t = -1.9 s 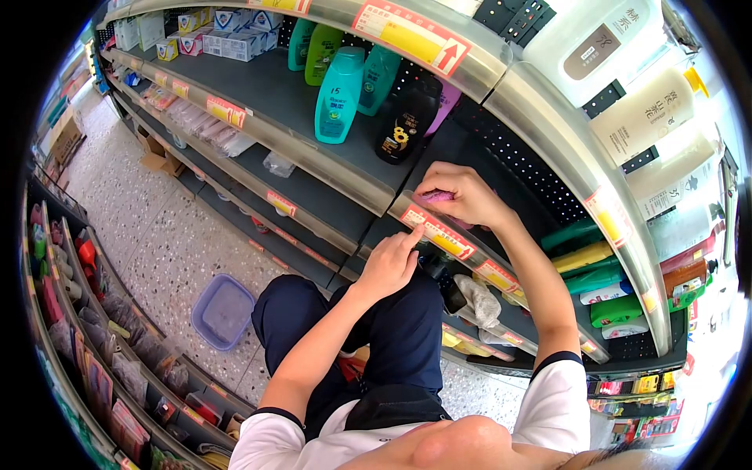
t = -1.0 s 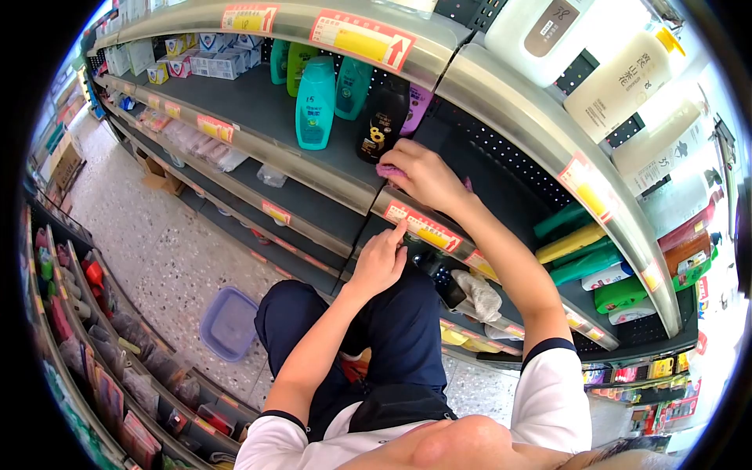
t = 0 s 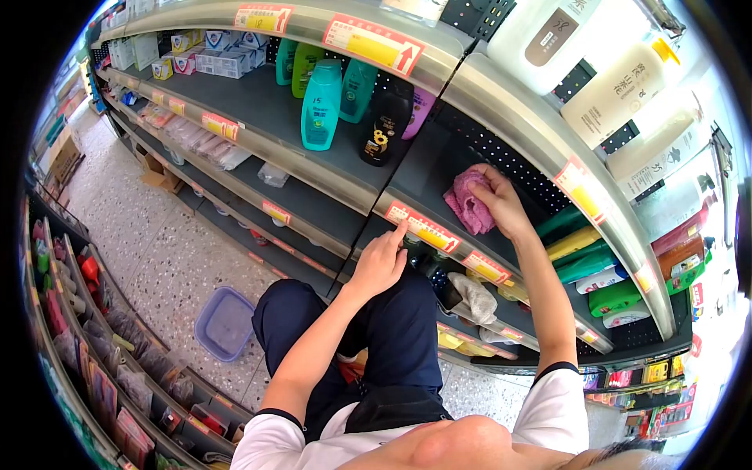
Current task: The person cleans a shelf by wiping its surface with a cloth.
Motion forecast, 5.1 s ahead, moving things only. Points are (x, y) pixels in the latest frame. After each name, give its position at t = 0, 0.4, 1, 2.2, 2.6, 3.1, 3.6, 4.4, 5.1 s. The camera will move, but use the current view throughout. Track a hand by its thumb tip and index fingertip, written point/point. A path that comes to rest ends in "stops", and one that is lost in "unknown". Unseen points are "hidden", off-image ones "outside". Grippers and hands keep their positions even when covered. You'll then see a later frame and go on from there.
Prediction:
pink cleaning cloth: (470, 200) (445, 196) (436, 198) (406, 182) (429, 195) (445, 206) (426, 186) (420, 182) (432, 188)
right hand: (467, 185)/(467, 176) (441, 204)/(445, 189) (434, 203)/(425, 188) (408, 186)/(395, 173) (433, 200)/(420, 190) (445, 210)/(435, 200) (422, 185)/(409, 174) (417, 182)/(405, 169) (429, 187)/(418, 177)

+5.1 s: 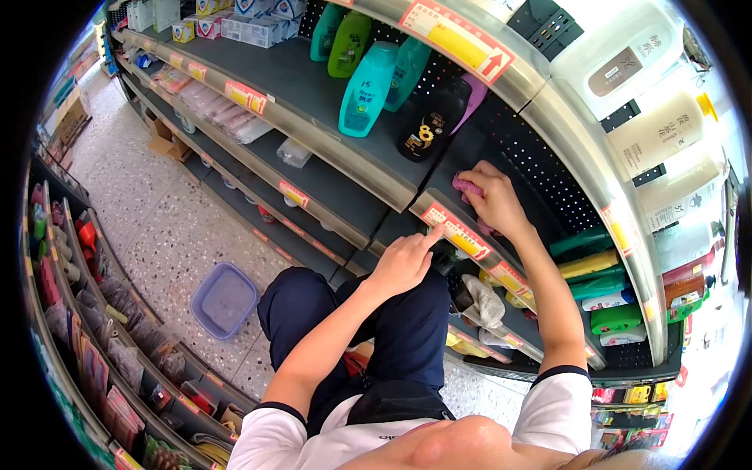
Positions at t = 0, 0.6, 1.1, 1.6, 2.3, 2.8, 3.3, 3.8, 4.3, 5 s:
pink cleaning cloth: (470, 193) (481, 187) (483, 185) (475, 192) (469, 185) (477, 179) (476, 181) (464, 185) (456, 178) (468, 167)
right hand: (468, 191)/(458, 180) (472, 169)/(466, 160) (475, 161)/(469, 156) (469, 187)/(463, 176) (462, 180)/(456, 169) (466, 158)/(462, 151) (464, 160)/(458, 154) (463, 188)/(454, 173) (452, 180)/(446, 167) (457, 141)/(452, 137)

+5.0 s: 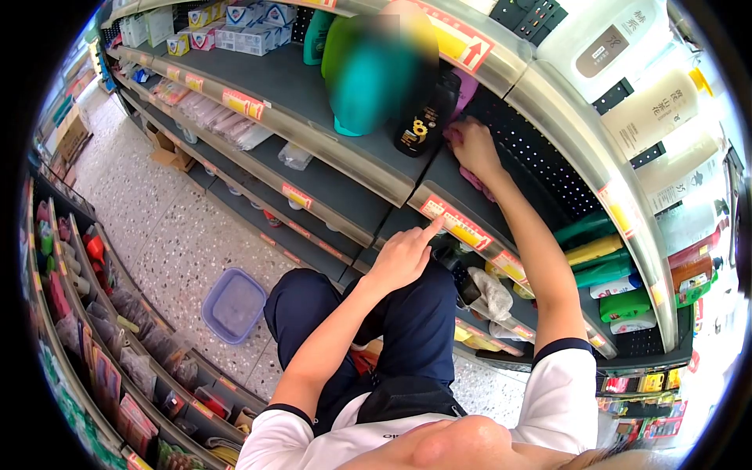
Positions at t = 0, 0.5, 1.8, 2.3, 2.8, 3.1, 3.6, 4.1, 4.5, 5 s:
pink cleaning cloth: (465, 159) (457, 163) (519, 194) (518, 195) (537, 195) (495, 181) (486, 186) (498, 175) (502, 161) (510, 154)
right hand: (452, 134)/(448, 130) (446, 152)/(440, 142) (542, 168)/(545, 161) (527, 220)/(532, 215) (583, 185)/(587, 174) (492, 184)/(490, 162) (484, 196)/(471, 179) (482, 168)/(471, 157) (485, 145)/(476, 138) (487, 126)/(482, 118)

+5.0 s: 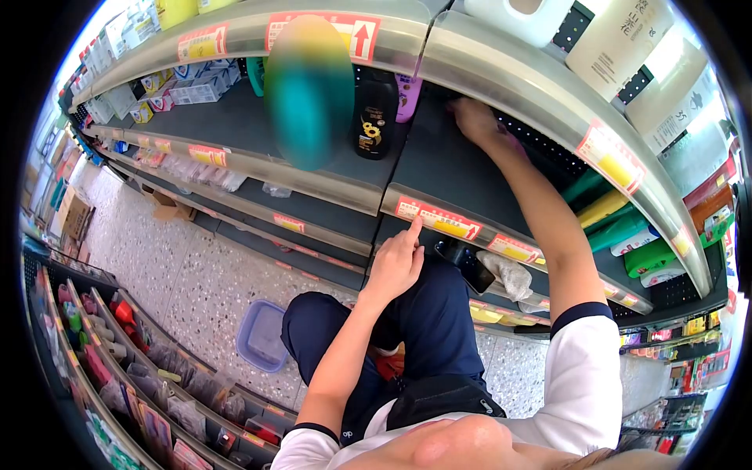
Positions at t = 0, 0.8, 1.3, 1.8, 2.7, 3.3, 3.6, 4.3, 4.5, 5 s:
pink cleaning cloth: (489, 125) (495, 149) (486, 169) (477, 152) (473, 121) (485, 137) (490, 151) (481, 152) (476, 141) (467, 121)
left hand: (419, 249)/(414, 212) (414, 249)/(415, 213) (384, 230)/(376, 205) (393, 231)/(378, 198) stops
right hand: (456, 101)/(449, 94) (454, 138)/(441, 131) (453, 175)/(436, 165) (448, 146)/(435, 138) (447, 98)/(441, 94) (445, 119)/(433, 115) (441, 138)/(431, 133) (439, 141)/(425, 134) (437, 126)/(426, 120) (440, 100)/(433, 98)

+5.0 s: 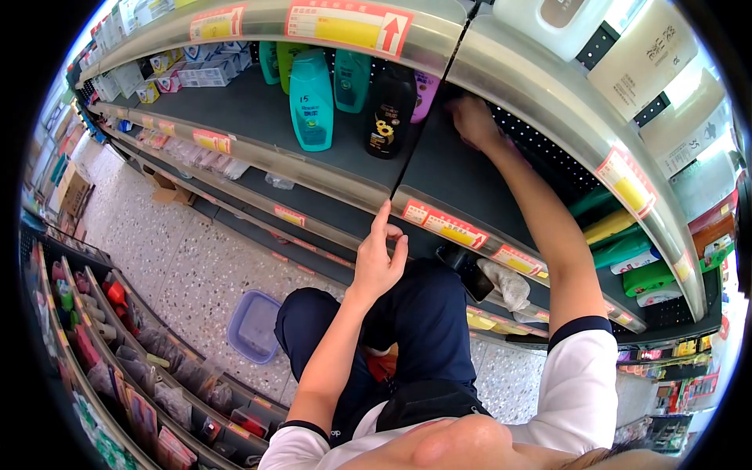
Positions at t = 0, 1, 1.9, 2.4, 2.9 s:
pink cleaning cloth: (479, 127) (495, 154) (480, 144) (468, 117) (475, 121)
right hand: (454, 104)/(447, 100) (444, 140)/(436, 136) (440, 123)/(429, 119) (445, 103)/(432, 98) (460, 113)/(449, 108)

